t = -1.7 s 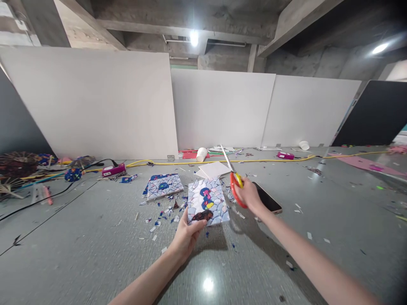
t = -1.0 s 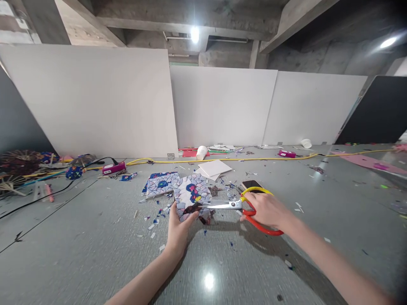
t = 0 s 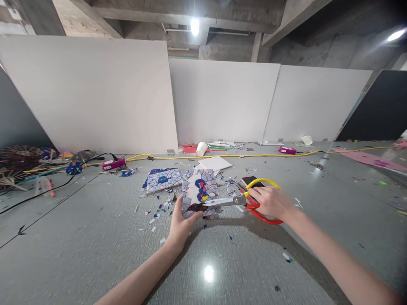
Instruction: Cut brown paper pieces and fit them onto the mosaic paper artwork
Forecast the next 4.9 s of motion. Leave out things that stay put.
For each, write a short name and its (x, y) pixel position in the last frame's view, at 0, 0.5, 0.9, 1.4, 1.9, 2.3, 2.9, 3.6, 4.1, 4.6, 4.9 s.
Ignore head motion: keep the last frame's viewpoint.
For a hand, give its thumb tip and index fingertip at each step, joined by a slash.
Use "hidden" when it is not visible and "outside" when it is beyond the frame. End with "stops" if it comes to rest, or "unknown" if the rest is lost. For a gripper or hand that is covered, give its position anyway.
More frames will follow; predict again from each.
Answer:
mosaic paper artwork with blue and brown figure: (200, 191) (202, 190) (204, 192) (204, 194) (203, 195) (205, 196) (206, 197) (208, 198) (212, 202) (214, 206) (214, 206)
left hand: (201, 210)/(186, 193) (201, 209)/(188, 192) (202, 211)/(190, 194) (202, 212)/(191, 195) (202, 211)/(192, 196) (204, 213)/(193, 195) (205, 214)/(194, 196) (206, 216)/(196, 197) (206, 221)/(198, 199) (206, 223)/(203, 199) (206, 224)/(203, 199)
right hand: (247, 203)/(249, 195) (246, 205)/(249, 197) (245, 211)/(248, 197) (246, 212)/(248, 196) (247, 213)/(251, 197) (246, 214)/(248, 198) (246, 216)/(251, 202) (247, 216)/(250, 200) (248, 218)/(250, 202) stops

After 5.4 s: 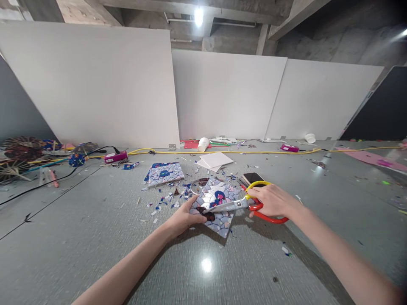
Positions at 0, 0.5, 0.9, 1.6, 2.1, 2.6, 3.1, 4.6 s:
mosaic paper artwork with blue and brown figure: (217, 205) (215, 205) (215, 206) (213, 201) (211, 198) (207, 195) (209, 197) (215, 207)
scissors with red and yellow handles: (250, 202) (249, 202) (249, 201) (256, 189) (256, 199) (256, 199) (253, 200) (252, 198)
left hand: (207, 219)/(204, 195) (204, 217)/(204, 197) (204, 217)/(205, 197) (206, 216)/(206, 212) (204, 214)/(203, 199) (203, 210)/(201, 205) (204, 212)/(200, 195) (205, 221)/(206, 199)
right hand: (249, 215)/(252, 201) (251, 213)/(255, 200) (250, 214)/(256, 202) (255, 194)/(258, 185) (255, 210)/(259, 197) (257, 211)/(261, 199) (253, 212)/(258, 200) (251, 211)/(258, 203)

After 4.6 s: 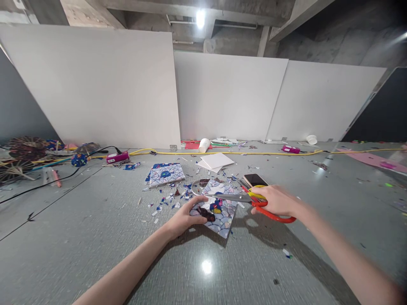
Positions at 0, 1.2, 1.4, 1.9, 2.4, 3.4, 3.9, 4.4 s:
mosaic paper artwork with blue and brown figure: (216, 208) (206, 182) (212, 187) (225, 179) (210, 214) (208, 213) stops
scissors with red and yellow handles: (253, 199) (246, 208) (252, 205) stops
left hand: (206, 222)/(207, 200) (206, 205)/(202, 186) (209, 207)/(208, 191) (188, 200)/(193, 186) (222, 224)/(227, 223) (221, 226)/(221, 233) (216, 221)/(220, 230) (217, 223)/(222, 230)
right hand: (252, 211)/(259, 203) (235, 197)/(233, 197) (232, 196)/(227, 199) (241, 188)/(238, 189) (230, 198)/(224, 194) (227, 204)/(221, 198) (228, 205)/(222, 198) (227, 214)/(222, 197)

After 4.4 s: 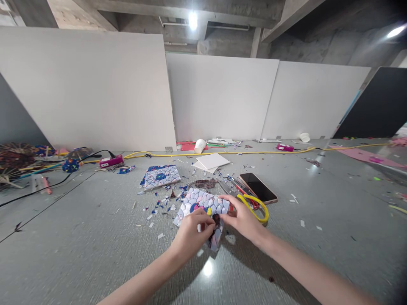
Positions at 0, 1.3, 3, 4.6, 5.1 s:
mosaic paper artwork with blue and brown figure: (203, 213) (208, 199) (195, 196) (172, 190) (174, 191)
scissors with red and yellow handles: (244, 204) (244, 204) (247, 191) (237, 212) (238, 211)
left hand: (213, 224)/(218, 231) (203, 207)/(201, 200) (193, 204)/(190, 200) (186, 199)/(185, 199) (188, 199)/(187, 201)
right hand: (222, 215)/(218, 199) (233, 198)/(229, 198) (238, 191)/(242, 187) (230, 207)/(238, 224) (233, 208)/(245, 228)

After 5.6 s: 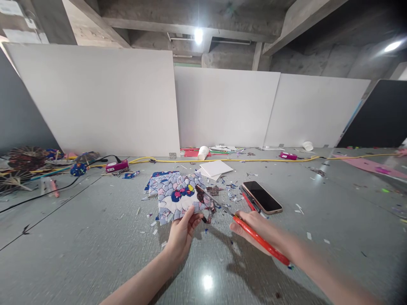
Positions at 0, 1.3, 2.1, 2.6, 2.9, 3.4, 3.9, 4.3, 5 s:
scissors with red and yellow handles: (242, 223) (242, 225) (243, 223) (243, 217) (245, 214) (245, 221) (248, 224) (248, 223) (247, 221)
right hand: (232, 225)/(241, 231) (232, 237)/(244, 231) (229, 233)/(242, 222) (235, 228)/(246, 220) (237, 225)/(245, 210) (236, 230)/(247, 229) (246, 225)/(250, 246) (245, 219)/(251, 245) (239, 234)/(247, 229)

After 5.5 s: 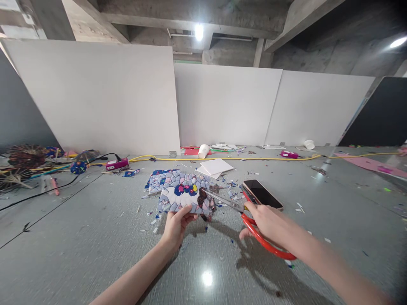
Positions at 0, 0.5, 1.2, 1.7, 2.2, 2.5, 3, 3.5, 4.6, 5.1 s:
mosaic paper artwork with blue and brown figure: (184, 194) (184, 194) (184, 194) (183, 194) (184, 194) (185, 195) (184, 194) (188, 195) (194, 195) (207, 202)
scissors with red and yellow handles: (247, 218) (246, 214) (247, 211) (247, 210) (246, 211) (246, 211) (246, 212) (247, 208) (244, 219) (253, 224)
left hand: (193, 206)/(192, 209) (193, 206)/(192, 210) (192, 206)/(190, 211) (192, 206)/(190, 209) (193, 206)/(192, 210) (194, 207)/(192, 210) (194, 206)/(192, 210) (196, 209)/(196, 213) (202, 210)/(201, 215) (211, 222)/(209, 229)
right hand: (239, 229)/(249, 218) (239, 223)/(249, 214) (240, 223)/(246, 207) (242, 228)/(244, 201) (241, 224)/(243, 204) (239, 222)/(247, 207) (239, 217)/(244, 205) (243, 207)/(247, 206) (243, 218)/(247, 216) (227, 220)/(236, 222)

